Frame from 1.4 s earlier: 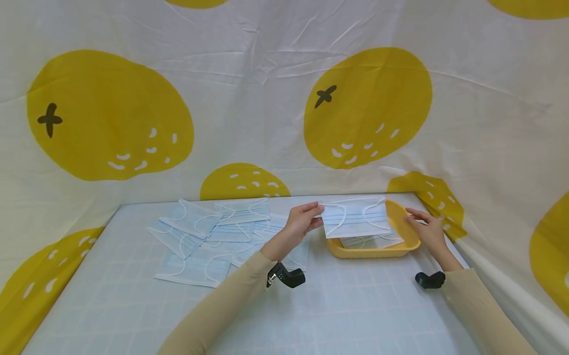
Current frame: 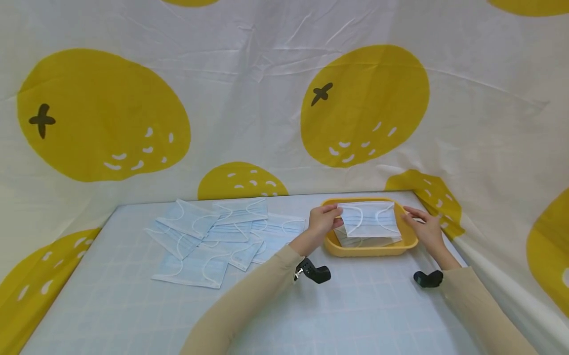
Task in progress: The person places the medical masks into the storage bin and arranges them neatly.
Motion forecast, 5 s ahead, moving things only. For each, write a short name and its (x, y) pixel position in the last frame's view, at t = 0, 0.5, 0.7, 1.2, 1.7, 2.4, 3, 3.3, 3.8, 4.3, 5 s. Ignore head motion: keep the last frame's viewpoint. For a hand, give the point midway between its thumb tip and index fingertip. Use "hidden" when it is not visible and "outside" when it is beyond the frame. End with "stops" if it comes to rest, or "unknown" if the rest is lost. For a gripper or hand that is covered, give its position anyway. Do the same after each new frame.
light blue medical mask: (368, 219) (370, 221) (370, 222) (371, 221) (371, 223) (373, 225) (374, 226) (373, 227) stops
left hand: (342, 208) (344, 209) (345, 209) (346, 209) (346, 210) (348, 212) (350, 214) (350, 214) (348, 219) (344, 218) (341, 225)

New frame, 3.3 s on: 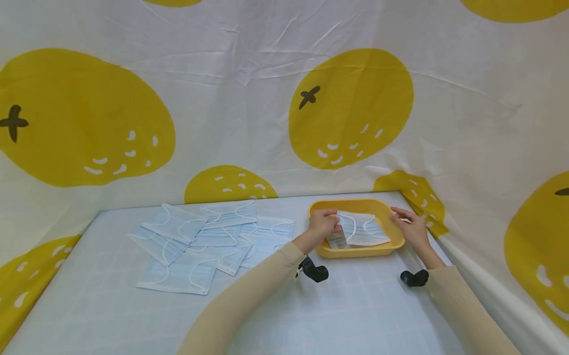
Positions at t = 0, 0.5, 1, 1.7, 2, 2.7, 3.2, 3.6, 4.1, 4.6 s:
left hand: (339, 216) (337, 221) (333, 219) (330, 227) (329, 226) (330, 221) (329, 214) (327, 211) (322, 214) (312, 217)

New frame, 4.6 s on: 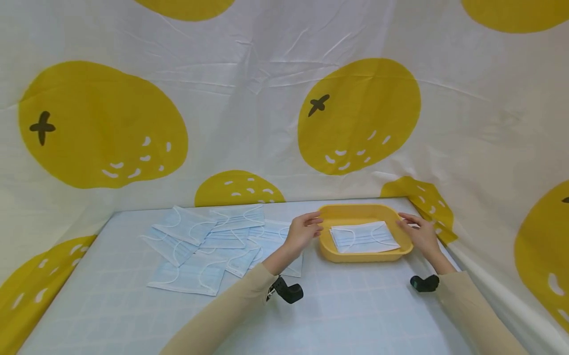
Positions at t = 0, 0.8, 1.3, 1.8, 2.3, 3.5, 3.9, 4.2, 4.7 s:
left hand: (320, 221) (293, 222) (270, 223) (245, 224) (225, 220) (183, 205) (173, 210) (168, 214) (156, 215)

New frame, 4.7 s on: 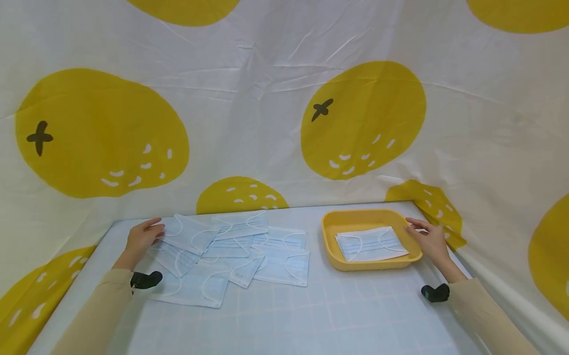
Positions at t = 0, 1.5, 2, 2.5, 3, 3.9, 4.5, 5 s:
left hand: (157, 223) (150, 225) (153, 232) (156, 233) (156, 234) (157, 230) (157, 228) (149, 236)

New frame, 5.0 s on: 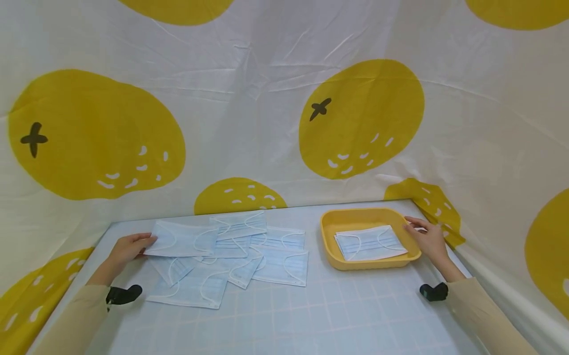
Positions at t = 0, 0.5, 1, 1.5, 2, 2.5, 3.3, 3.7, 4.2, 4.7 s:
light blue medical mask: (182, 240) (181, 243) (183, 241) (184, 239) (189, 228) (203, 228) (224, 229) (236, 229) (245, 232) (261, 235)
left hand: (147, 238) (143, 246) (144, 247) (144, 245) (148, 239) (163, 238) (186, 239) (199, 238) (209, 240) (226, 241)

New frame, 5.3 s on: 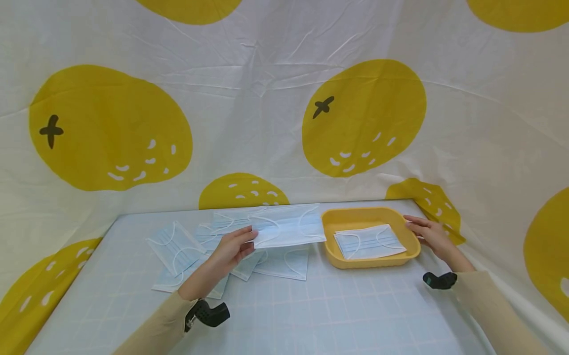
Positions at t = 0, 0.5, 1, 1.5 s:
light blue medical mask: (286, 227) (306, 229) (323, 224) (335, 224)
left hand: (252, 231) (272, 231) (289, 226) (304, 226)

